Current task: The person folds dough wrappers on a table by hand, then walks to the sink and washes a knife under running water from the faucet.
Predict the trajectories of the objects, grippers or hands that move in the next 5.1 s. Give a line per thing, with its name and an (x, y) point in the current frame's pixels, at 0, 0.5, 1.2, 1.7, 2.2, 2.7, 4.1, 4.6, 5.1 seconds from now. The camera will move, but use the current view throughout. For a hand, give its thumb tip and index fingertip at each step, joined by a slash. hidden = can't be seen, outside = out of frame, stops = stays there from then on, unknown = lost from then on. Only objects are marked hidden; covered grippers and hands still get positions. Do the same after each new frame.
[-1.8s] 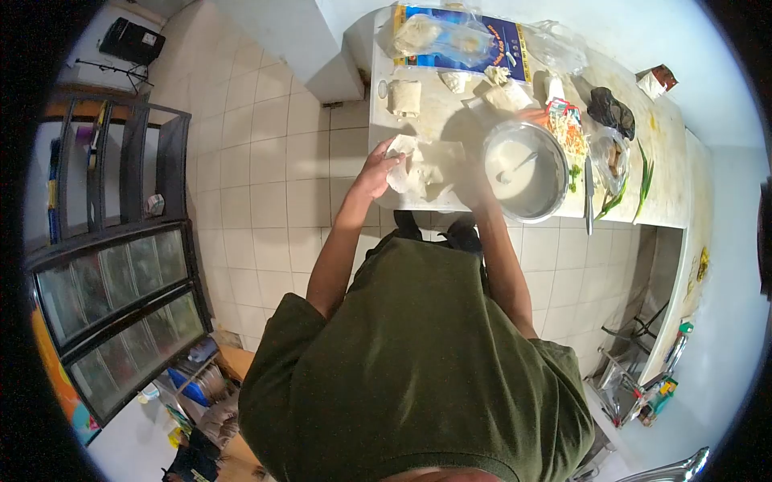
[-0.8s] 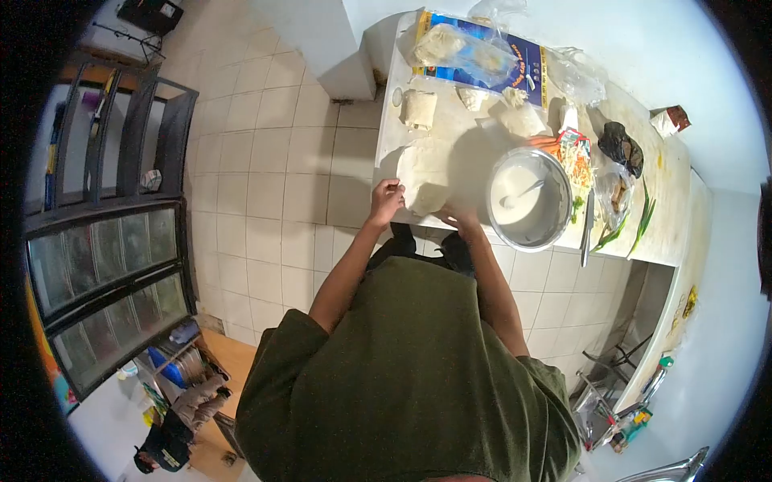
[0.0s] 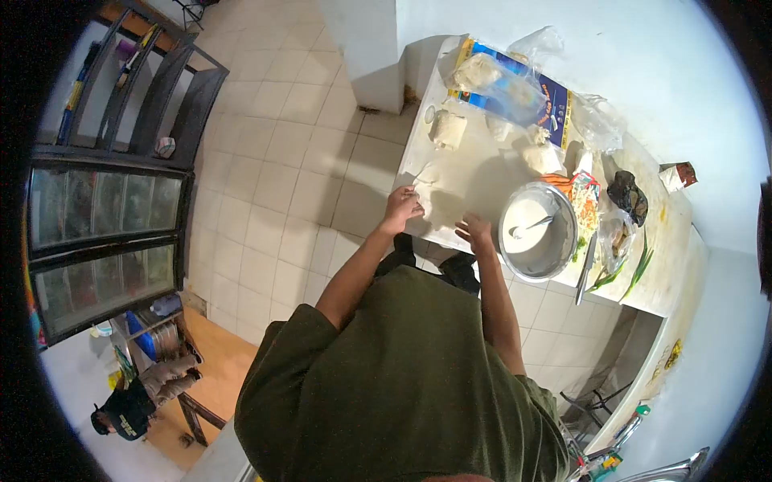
left hand: (417, 194)/(414, 187) (409, 205)/(406, 204) (424, 178)/(418, 173) (448, 208)/(444, 182) (441, 226)/(442, 179) (439, 233)/(442, 179) (438, 227)/(445, 181) unknown
right hand: (465, 214)/(466, 210) (460, 216)/(462, 221) (461, 226)/(465, 225) (445, 207)/(458, 187) (444, 221)/(461, 191) (440, 223)/(460, 193) (441, 225)/(459, 196) (443, 221)/(466, 195) (447, 229)/(466, 209)

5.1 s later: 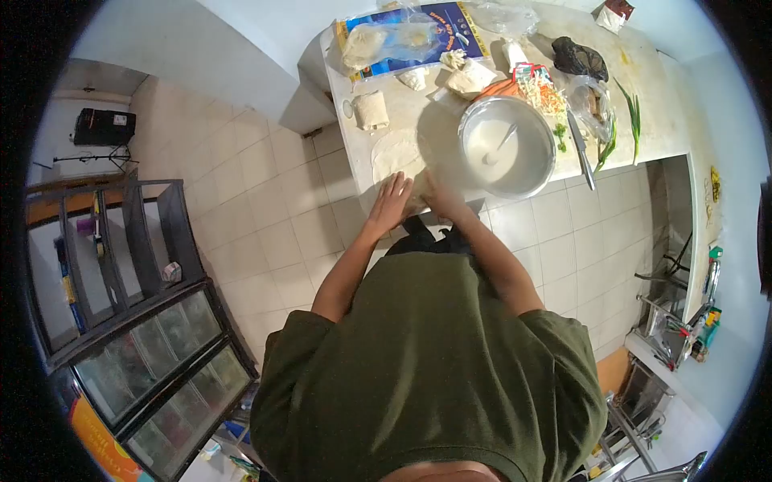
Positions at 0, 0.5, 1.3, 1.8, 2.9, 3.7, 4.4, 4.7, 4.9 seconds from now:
thin round dough wrapper: (404, 165) (403, 166) (402, 165) (404, 161) (388, 168) stops
left hand: (409, 203)/(409, 180) (386, 194)/(368, 176) (403, 188)/(401, 183) (408, 189)/(406, 184) (477, 192)/(476, 187) (574, 203)/(572, 205) (528, 101)/(523, 101) (531, 108)/(517, 104) (541, 107)/(525, 101)
right hand: (423, 196)/(429, 168) (433, 192)/(433, 172) (417, 202)/(418, 197) (420, 197)/(422, 191) (499, 190)/(485, 193) (627, 261)/(619, 255) (651, 209)/(638, 208) (644, 207)/(632, 208) (643, 209)/(630, 209)

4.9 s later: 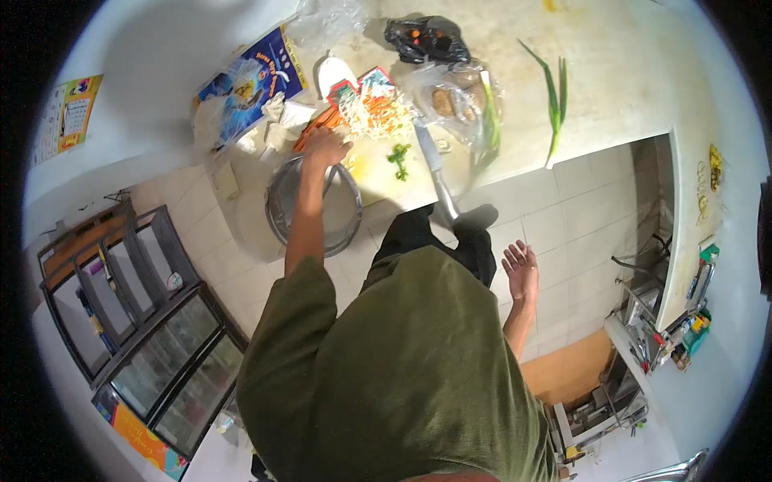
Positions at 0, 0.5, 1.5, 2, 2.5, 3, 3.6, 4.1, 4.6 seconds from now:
left hand: (351, 143)/(342, 136) (432, 182)/(425, 170) (423, 262)/(416, 253) (425, 241)/(419, 231) (421, 191)/(419, 183) (388, 155)/(388, 146) (412, 180)/(414, 167) (353, 298)/(353, 290) (361, 317)/(361, 308)
right hand: (531, 247)/(517, 241) (586, 255)/(575, 246) (614, 216)/(608, 214) (600, 226)/(593, 223) (579, 222)/(573, 220) (555, 232)/(547, 223) (542, 266)/(537, 262) (519, 277)/(515, 277) (529, 307)/(526, 306)

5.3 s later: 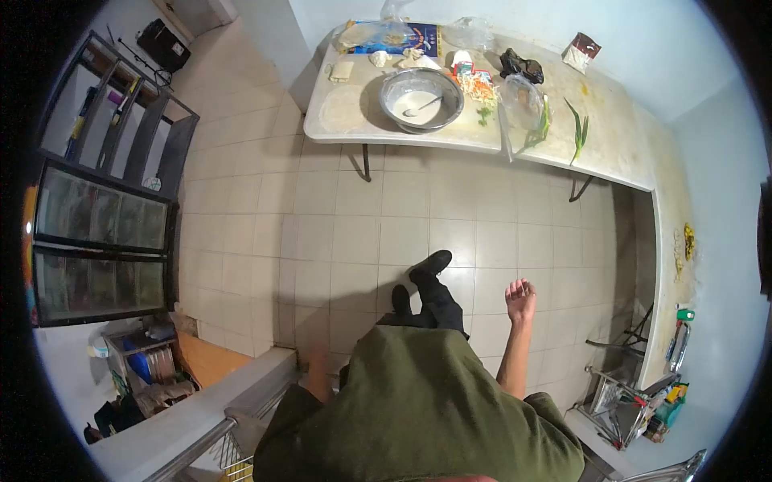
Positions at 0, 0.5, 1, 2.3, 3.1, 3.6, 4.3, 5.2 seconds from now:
left hand: (328, 343)/(331, 349) (343, 337)/(344, 342) (367, 266)/(365, 270) (379, 251)/(376, 257) (388, 265)/(381, 267) (383, 254)/(378, 262) (389, 310)/(384, 312) (414, 210)/(404, 207)
right hand: (528, 284)/(523, 282) (478, 347)/(476, 350) (505, 317)/(500, 321) (639, 400)/(632, 413) (519, 328)/(517, 335) (519, 308)/(521, 315) (537, 244)/(543, 245) (494, 349)/(485, 354)

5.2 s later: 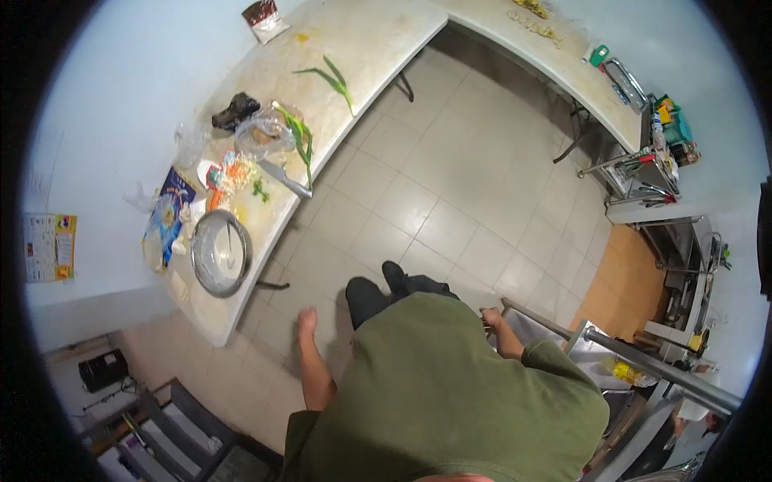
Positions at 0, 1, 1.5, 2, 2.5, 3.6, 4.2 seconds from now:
large steel kitchen knife: (285, 178) (285, 178) (282, 174) (287, 157) (398, 31) (614, 84) (664, 129)
left hand: (313, 308)/(308, 309) (326, 257)/(327, 263) (296, 178)/(277, 202) (293, 171)/(294, 171) (399, 71)/(403, 71) (590, 121)/(584, 115) (635, 154)/(632, 147)
right hand: (479, 307)/(480, 314) (426, 153)/(430, 144) (513, 168)/(515, 173) (526, 154)/(528, 160) (424, 49)/(415, 62) (612, 79)/(590, 70) (663, 120)/(649, 115)

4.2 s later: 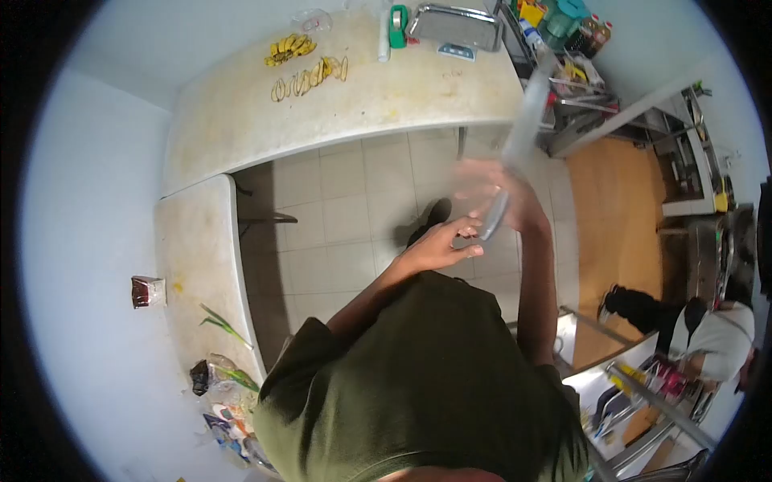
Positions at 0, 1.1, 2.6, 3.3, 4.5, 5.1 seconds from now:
large steel kitchen knife: (519, 147) (604, 100) (689, 122) (704, 111) (720, 136) (728, 142)
left hand: (479, 252)/(477, 227) (609, 128)/(605, 120) (690, 148)/(689, 145) (701, 129)/(699, 126) (721, 155)/(719, 153) (725, 150)/(724, 150)
right hand: (495, 169)/(468, 164) (614, 89)/(603, 85) (702, 128)/(696, 128) (709, 110)/(704, 110) (726, 139)/(721, 139) (727, 138)/(725, 138)

